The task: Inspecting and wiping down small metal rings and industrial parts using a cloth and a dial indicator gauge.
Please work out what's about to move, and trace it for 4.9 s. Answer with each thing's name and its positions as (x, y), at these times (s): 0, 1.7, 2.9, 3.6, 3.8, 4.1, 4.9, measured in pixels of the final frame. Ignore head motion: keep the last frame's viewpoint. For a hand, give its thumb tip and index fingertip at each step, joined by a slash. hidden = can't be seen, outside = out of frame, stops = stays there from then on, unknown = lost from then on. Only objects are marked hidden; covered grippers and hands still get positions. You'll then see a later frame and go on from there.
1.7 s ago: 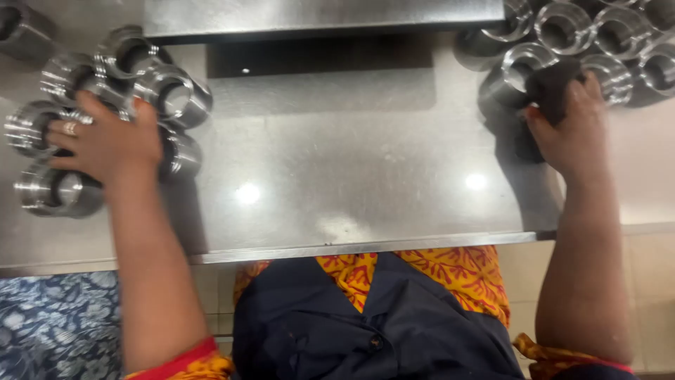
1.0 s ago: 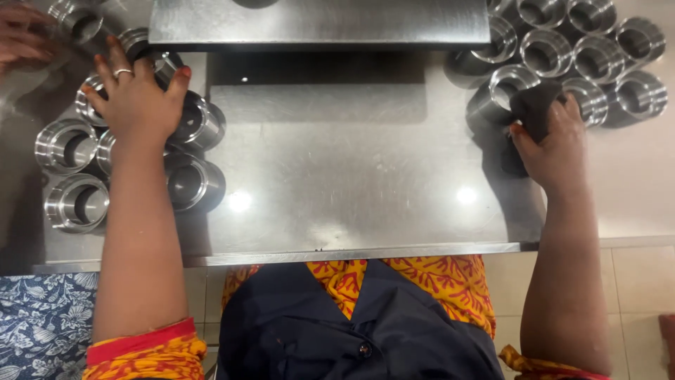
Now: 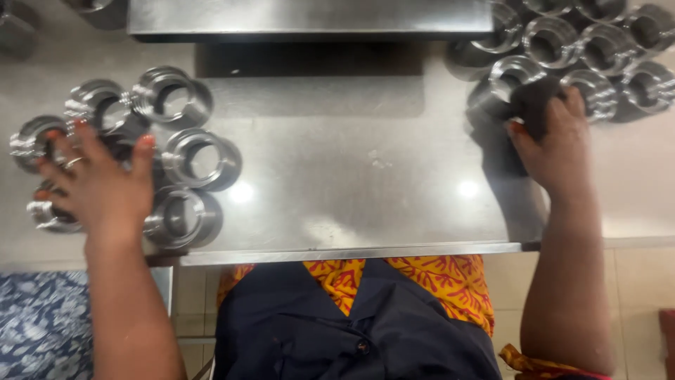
dark cloth: (533, 108) (541, 108) (525, 103) (518, 141) (420, 230) (352, 266) (356, 216)
steel ring: (199, 160) (199, 160) (199, 160) (185, 187) (211, 234) (284, 324) (291, 262)
steel ring: hidden (103, 30) (152, 55) (159, 90) stops
steel ring: hidden outside (120, 18) hidden hidden hidden hidden
left hand: (145, 137)/(72, 123) (89, 14)/(70, 32) (143, 57)/(106, 31) (235, 188)/(197, 189) (267, 238)/(242, 214) (334, 316)/(337, 277) (336, 306)/(333, 250)
right hand: (515, 129)/(529, 105) (521, 130)/(535, 102) (509, 127)/(530, 103) (498, 157)/(500, 133) (420, 251)/(415, 183) (315, 276)/(326, 246) (340, 246)/(348, 224)

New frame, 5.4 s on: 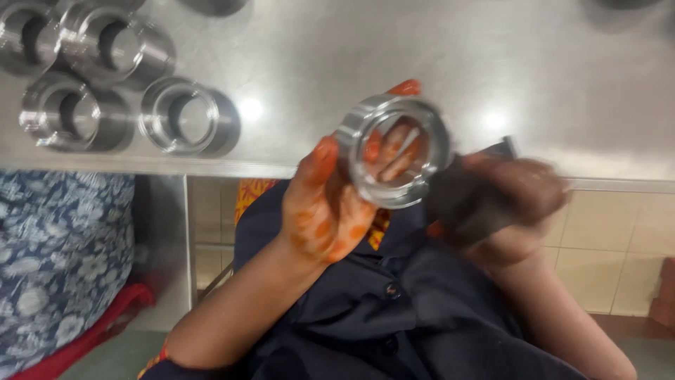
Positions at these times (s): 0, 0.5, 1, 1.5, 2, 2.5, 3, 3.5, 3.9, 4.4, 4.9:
dark cloth: (469, 195) (413, 192) (432, 159) outside outside outside (482, 99) (452, 69) (492, 65) (493, 62) (461, 103)
steel ring: (393, 150) (383, 140) (432, 115) outside outside outside (488, 55) outside stops
steel ring: (187, 117) (187, 117) (187, 117) (252, 112) (349, 93) (345, 83) (359, 82) (456, 111) (473, 103) (429, 72) (402, 77)
left hand: (325, 139)/(397, 96) (324, 127)/(366, 98) (375, 82)/(407, 73) (300, 124)/(246, 98) (343, 101)/(346, 68) (362, 130)/(348, 66) (370, 137)/(360, 62) (436, 153)/(445, 88) (443, 161)/(443, 143) (411, 122)/(425, 36) (381, 76)/(409, 33)
right hand: (423, 213)/(465, 194) (400, 215)/(442, 195) (430, 175)/(434, 156) outside outside outside (479, 100)/(499, 76) (410, 79)/(418, 59) (425, 75)/(437, 41) (455, 88)/(463, 52) (426, 123)/(434, 88)

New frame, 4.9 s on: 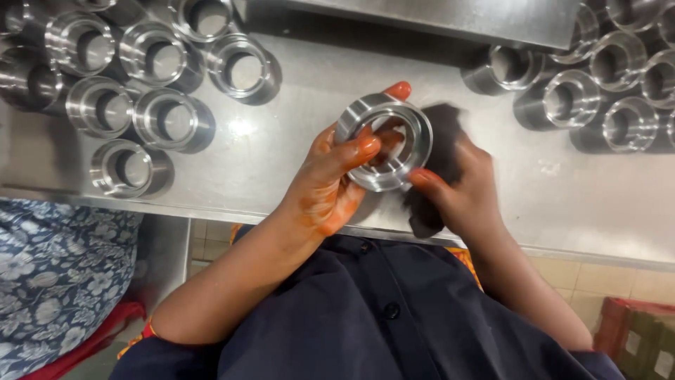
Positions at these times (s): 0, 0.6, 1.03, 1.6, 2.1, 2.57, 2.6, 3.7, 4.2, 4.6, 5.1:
dark cloth: (438, 158) (425, 113) (389, 186) outside outside outside outside (456, 150) (398, 178) (430, 199) (431, 148)
steel ring: (384, 141) (399, 168) (382, 161) outside hidden hidden hidden (488, 106) stops
steel ring: (242, 69) (242, 69) (242, 69) (272, 66) (273, 60) (313, 101) (312, 102) (458, 176) (412, 123) (402, 134) (405, 156)
left hand: (367, 137)/(394, 98) (364, 117)/(397, 121) (355, 117)/(394, 124) (305, 91)/(274, 55) (298, 91)/(273, 82) (323, 112)/(315, 90) (326, 117)/(314, 90) (432, 214)/(435, 186) (355, 136)/(413, 99) (376, 147)/(415, 101) (358, 112)/(401, 119)
right hand: (408, 173)/(416, 143) (414, 149)/(441, 136) (390, 237)/(416, 223) (542, 4)/outside outside outside outside (411, 146)/(425, 128) (400, 200)/(424, 188) (423, 173)/(420, 154) (408, 201)/(440, 179)

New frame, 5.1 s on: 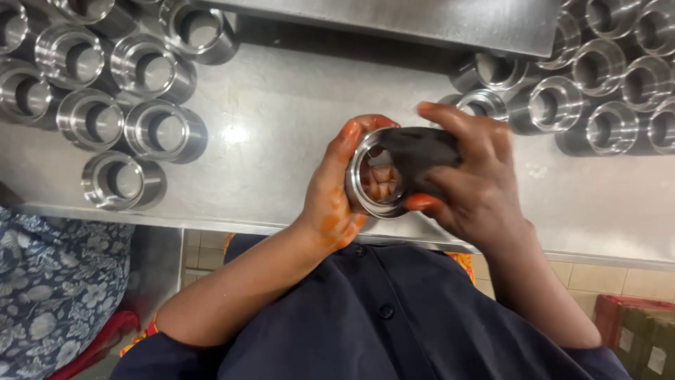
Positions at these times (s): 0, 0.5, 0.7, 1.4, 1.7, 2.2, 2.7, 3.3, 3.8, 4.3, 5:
dark cloth: (417, 156) (426, 193) (425, 172) outside outside (505, 157) (508, 183) outside outside outside (526, 116)
steel ring: (384, 172) (380, 167) (385, 146) outside outside (498, 101) (507, 152) outside hidden hidden (525, 66)
steel ring: (163, 131) (163, 131) (163, 131) (194, 122) (198, 120) (249, 142) (359, 144) (310, 102) (307, 102) (309, 102) (319, 104)
left hand: (343, 124)/(386, 129) (340, 115)/(395, 126) (326, 112)/(363, 106) (237, 143)/(199, 134) (244, 139)/(206, 131) (276, 170)/(251, 139) (359, 182)/(366, 149) (325, 137)/(311, 122) (327, 142)/(312, 133) (327, 141)/(314, 130) (333, 144)/(319, 131)
right hand: (396, 210)/(427, 186) (401, 226)/(436, 203) (416, 175)/(438, 166) outside outside (484, 140)/(512, 123) (497, 184)/(515, 171) outside outside outside (512, 98)/(541, 87)

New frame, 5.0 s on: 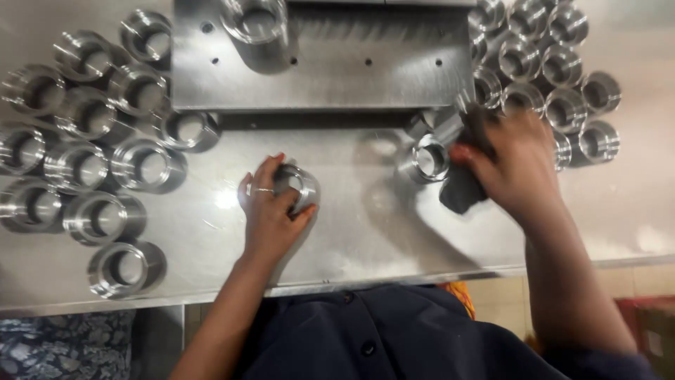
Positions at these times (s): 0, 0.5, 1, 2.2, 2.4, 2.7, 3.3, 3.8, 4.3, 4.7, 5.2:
dark cloth: (467, 164) (442, 218) (387, 247) (379, 234) (375, 229) (385, 232) (415, 126) (489, 9) outside (496, 79) (544, 183)
steel ring: (456, 125) (468, 188) stops
steel ring: (294, 189) (374, 230) (376, 261) (326, 199) (328, 203) (342, 226) (387, 103) outside (455, 12) (469, 72) (519, 189)
steel ring: (123, 270) (123, 270) (123, 270) (123, 270) (123, 270) (123, 270) (123, 270) (123, 270) (123, 270) (139, 263) (205, 258)
left hand: (314, 214)/(299, 205) (380, 258)/(379, 208) (397, 282)/(400, 255) (301, 205)/(322, 199) (317, 210)/(334, 195) (294, 199)/(328, 183) (329, 194)/(343, 156) (318, 185)/(318, 171) (317, 193)/(317, 181) (154, 253)/(113, 265) (231, 258)/(200, 266)
right hand: (452, 152)/(472, 139) (408, 257)/(417, 254) (366, 237)/(376, 218) (373, 219)/(360, 210) (359, 222)/(357, 209) (371, 260)/(391, 243) (419, 139)/(423, 130) outside outside (472, 94)/(500, 75) (540, 186)/(547, 176)

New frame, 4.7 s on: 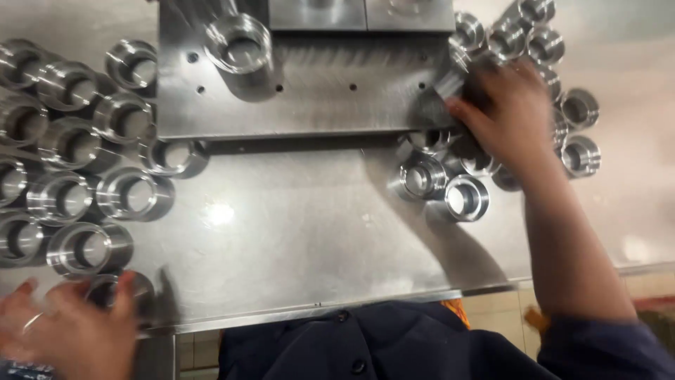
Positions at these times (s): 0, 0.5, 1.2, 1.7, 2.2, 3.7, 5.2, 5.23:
dark cloth: (475, 95) (526, 198) (351, 270) (393, 261) (388, 286) (467, 12) (548, 164) (566, 184)
steel ring: (448, 90) (505, 194) stops
steel ring: (118, 296) (187, 288) (381, 332) (336, 328) (338, 312) hidden (542, 135) (557, 151)
steel ring: (88, 250) (88, 250) (88, 250) (88, 250) (88, 250) (88, 250) (226, 231) (237, 232)
left hand: (135, 281)/(92, 297) (216, 284)/(185, 293) (388, 336)/(380, 322) (356, 334)/(350, 254) (303, 293)/(343, 237) (281, 208)/(281, 201) (259, 243)/(238, 230) (268, 243)/(248, 225)
right hand: (452, 110)/(479, 91) (522, 202)/(528, 191) (348, 294)/(342, 278) (370, 276)/(370, 244) (368, 291)/(367, 259) outside (513, 169)/(536, 157) (531, 183)/(554, 176)

